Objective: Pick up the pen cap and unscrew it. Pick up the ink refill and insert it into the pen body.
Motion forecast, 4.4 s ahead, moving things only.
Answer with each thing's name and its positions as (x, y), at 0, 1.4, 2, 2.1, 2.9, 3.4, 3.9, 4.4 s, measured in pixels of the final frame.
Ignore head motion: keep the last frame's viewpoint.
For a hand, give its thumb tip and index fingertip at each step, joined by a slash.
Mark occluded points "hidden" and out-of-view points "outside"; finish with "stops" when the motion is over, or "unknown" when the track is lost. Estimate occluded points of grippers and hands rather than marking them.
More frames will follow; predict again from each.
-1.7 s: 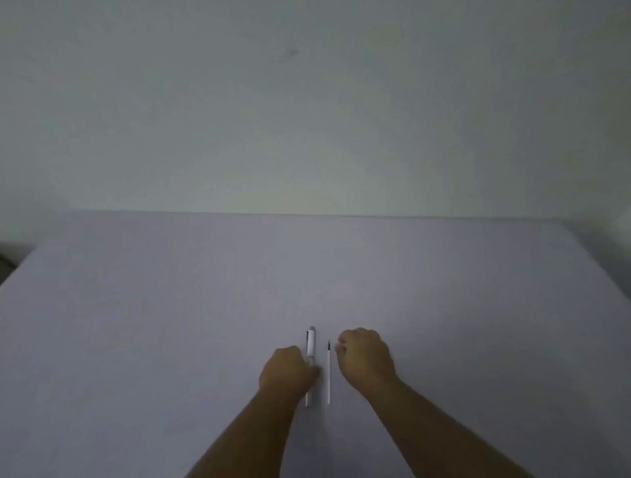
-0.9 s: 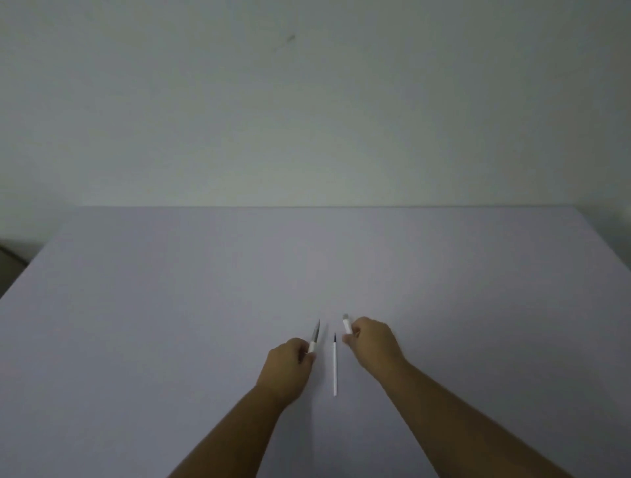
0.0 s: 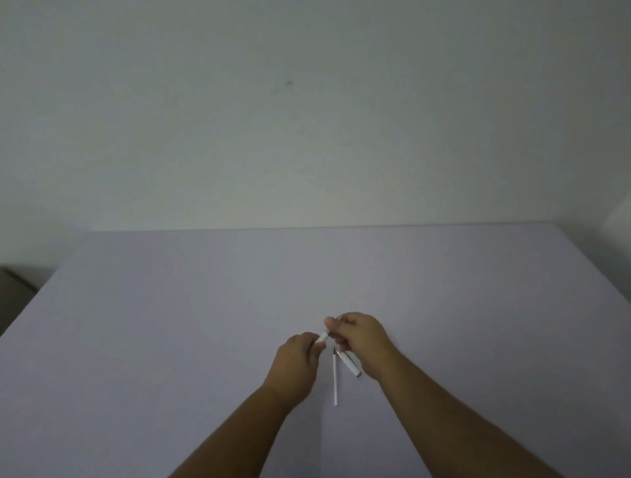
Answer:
white pen barrel: (320, 340) (325, 327) (322, 329) (322, 329) (319, 330) (307, 348) (314, 357) (330, 358)
clear ink refill with black and yellow section: hidden hidden hidden hidden (333, 321) (318, 324) (326, 333) (343, 332)
silver pen tip section: (329, 331) (334, 318) (331, 320) (336, 312) (342, 298) (364, 355) (357, 358) (362, 361)
left hand: (318, 334)/(321, 343) (319, 322)/(327, 334) (317, 325)/(324, 337) (315, 325)/(324, 336) (316, 327)/(327, 320) (304, 349)/(317, 343) (311, 357)/(324, 351) (325, 356)/(336, 352)
right hand: (325, 319)/(327, 331) (330, 306)/(330, 312) (330, 310)/(329, 313) (333, 313)/(328, 307) (342, 294)/(342, 286) (370, 356)/(366, 352) (365, 357)/(361, 353) (348, 331)/(343, 331)

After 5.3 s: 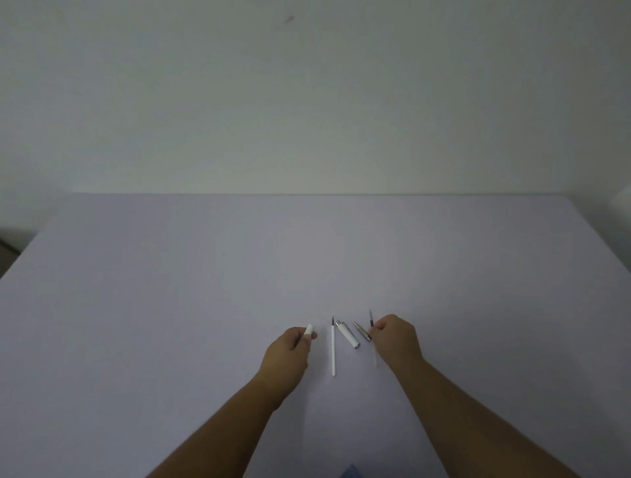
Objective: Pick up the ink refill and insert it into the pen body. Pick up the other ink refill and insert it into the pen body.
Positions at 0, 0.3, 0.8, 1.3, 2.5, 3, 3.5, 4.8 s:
white pen barrel: (308, 332) (305, 331) (298, 358) (309, 363) (317, 357) (316, 357) (319, 355) (320, 342)
white ink refill: (333, 347) (333, 347) (321, 346) (327, 305) (323, 323) (322, 321) (329, 320) hidden
silver pen tip section: (362, 331) (362, 331) (362, 331) (362, 331) (362, 331) (357, 321) (343, 284) (335, 300)
left hand: (303, 328)/(315, 333) (302, 329)/(311, 331) (299, 339)/(306, 343) (314, 348)/(317, 348) (327, 344)/(325, 335) (324, 343)/(325, 326) (331, 339)/(331, 322) (333, 322)/(332, 322)
right hand: (373, 328)/(374, 331) (375, 325)/(377, 328) (332, 352)/(331, 350) (328, 308)/(324, 314) (359, 304)/(357, 309) (360, 317)/(364, 324) (340, 279)/(340, 283) (319, 290)/(335, 305)

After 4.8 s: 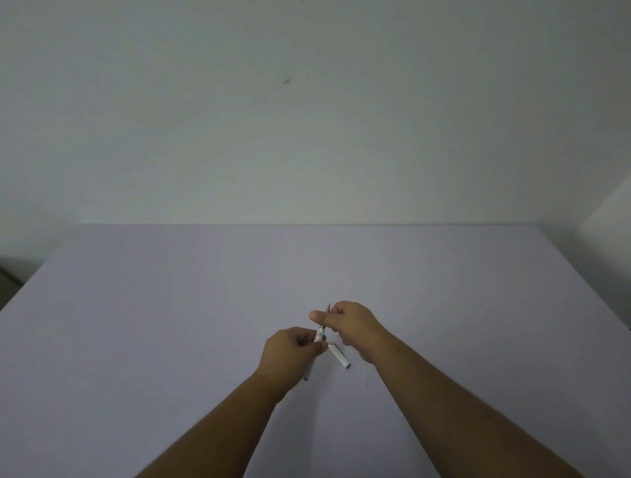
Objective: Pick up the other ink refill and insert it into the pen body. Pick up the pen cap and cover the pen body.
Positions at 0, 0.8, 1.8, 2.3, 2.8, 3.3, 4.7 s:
white pen barrel: (313, 359) (314, 353) (319, 355) (321, 357) (311, 355) (306, 361) (320, 373)
white pen cap: (339, 356) (339, 356) (339, 356) (339, 356) (339, 356) (335, 343) (321, 331)
silver pen tip section: (325, 318) (328, 314) (331, 317) (335, 321) (320, 317) (312, 323) hidden
left hand: (324, 339)/(324, 340) (328, 334)/(326, 336) (332, 336)/(330, 336) (334, 337)/(333, 338) (323, 336)/(321, 337) (318, 345)/(315, 346) (329, 361)/(325, 358)
right hand: (311, 309)/(326, 323) (314, 308)/(324, 321) (318, 307)/(326, 317) (317, 306)/(332, 320) (325, 300)/(327, 310) (334, 339)/(343, 339) (362, 333)/(363, 338)

